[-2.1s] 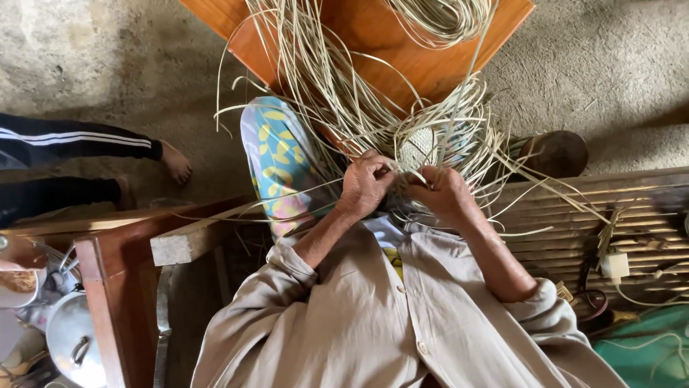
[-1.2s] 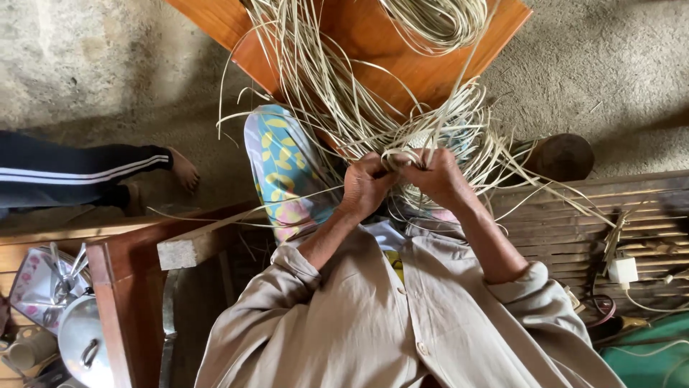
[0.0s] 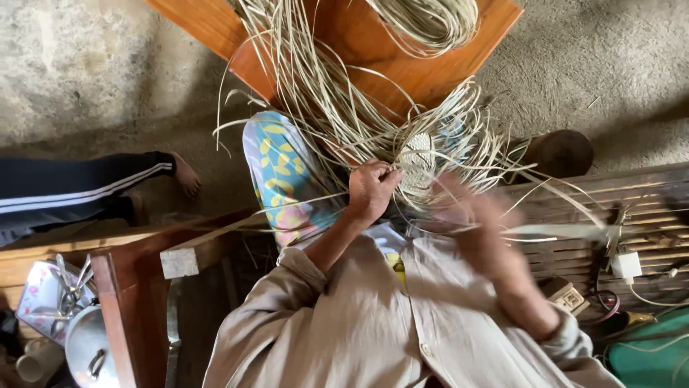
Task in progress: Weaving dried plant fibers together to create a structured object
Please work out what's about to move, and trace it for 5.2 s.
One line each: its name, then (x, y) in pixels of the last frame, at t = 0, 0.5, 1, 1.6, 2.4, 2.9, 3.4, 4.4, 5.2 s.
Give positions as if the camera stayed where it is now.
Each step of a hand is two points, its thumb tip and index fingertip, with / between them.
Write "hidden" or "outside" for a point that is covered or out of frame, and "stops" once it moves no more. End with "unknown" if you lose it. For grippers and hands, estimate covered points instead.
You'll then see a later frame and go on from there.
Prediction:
left hand: (398, 172)/(382, 184) (365, 120)/(365, 135) (385, 190)/(382, 179) (399, 176)/(388, 174) (402, 175)/(394, 171) (400, 173)/(394, 174) (398, 172)/(392, 174) (391, 180)/(386, 180) (394, 180)/(393, 182)
right hand: (474, 198)/(471, 178) (415, 215)/(418, 210) (415, 215)/(415, 208) (402, 185)/(396, 169) (400, 164)/(400, 163) (394, 167)/(397, 166) (354, 229)/(351, 219) (389, 217)/(394, 185) (399, 184)/(396, 172)

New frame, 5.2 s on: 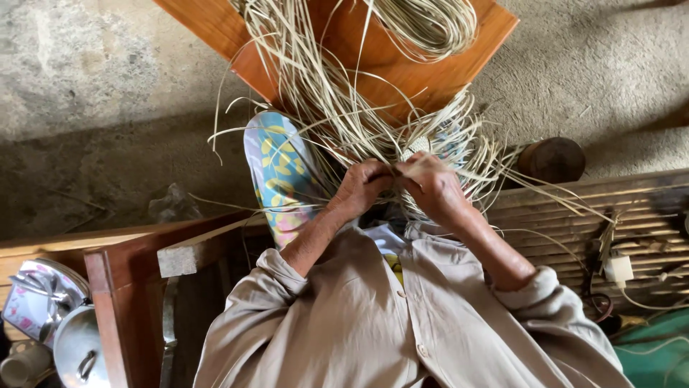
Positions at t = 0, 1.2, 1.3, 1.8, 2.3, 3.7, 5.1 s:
left hand: (395, 178)/(393, 180) (396, 175)/(396, 169) (396, 174)/(396, 168) (393, 177)/(397, 174) (392, 169)/(395, 170) (397, 173)/(392, 170) (396, 162)/(398, 166)
right hand: (399, 183)/(397, 171) (391, 165)/(385, 159) (390, 169)/(384, 162) (397, 163)/(394, 169) (401, 178)/(392, 174) (417, 189)/(409, 184) (396, 168)/(400, 161)

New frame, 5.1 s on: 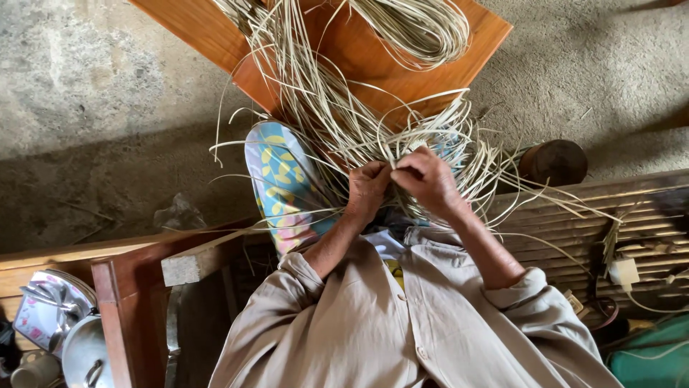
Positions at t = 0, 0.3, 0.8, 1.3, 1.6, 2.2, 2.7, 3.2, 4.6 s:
left hand: (394, 168)/(397, 172) (402, 166)/(399, 171) (387, 170)/(386, 175) (396, 170)/(390, 172) (393, 181)/(391, 176) (389, 181)/(395, 172) (392, 175)/(395, 173) stops
right hand: (395, 174)/(398, 167) (341, 214)/(345, 213) (399, 193)/(399, 177) (396, 209)/(395, 182) (411, 213)/(407, 182) (390, 170)/(391, 166) (395, 185)/(392, 182) (401, 176)/(395, 180) (383, 200)/(373, 195)

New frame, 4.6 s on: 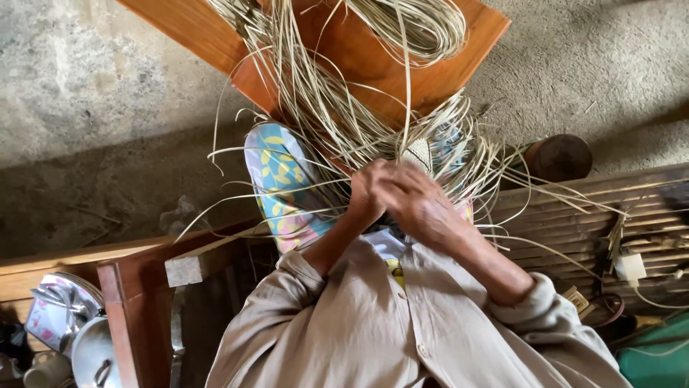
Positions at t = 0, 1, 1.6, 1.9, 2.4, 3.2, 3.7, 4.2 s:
left hand: (394, 175)/(392, 177) (398, 171)/(393, 169) (388, 166)/(390, 170) (390, 167)/(389, 174) (396, 203)/(388, 213) (389, 169)/(375, 171) (387, 174)/(387, 170) (388, 178)/(385, 175)
right hand: (381, 198)/(371, 192) (396, 176)/(388, 162) (386, 167)/(389, 170) (372, 176)/(360, 157) (400, 215)/(396, 188) (387, 212)/(392, 185) (404, 167)/(404, 166) (438, 120)/(468, 95)

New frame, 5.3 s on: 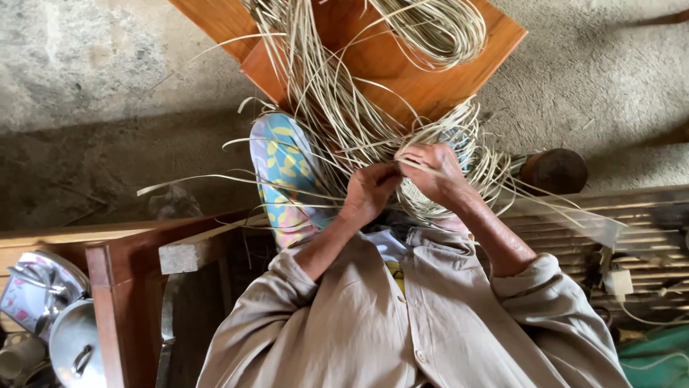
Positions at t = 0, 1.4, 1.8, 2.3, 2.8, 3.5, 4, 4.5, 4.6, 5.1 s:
left hand: (399, 180)/(402, 172) (405, 174)/(397, 168) (398, 171)/(393, 170) (399, 161)/(401, 163) (402, 159)/(402, 163) (389, 179)/(386, 180) (402, 190)/(402, 189) (399, 191)/(401, 190) (399, 190)/(401, 190) (405, 191)/(401, 189)
right hand: (399, 164)/(397, 165) (406, 160)/(398, 156) (383, 160)/(389, 157) (413, 160)/(417, 155) (310, 241)/(313, 237) (405, 204)/(419, 195) (405, 208)/(410, 208) (409, 214)/(415, 208) stops

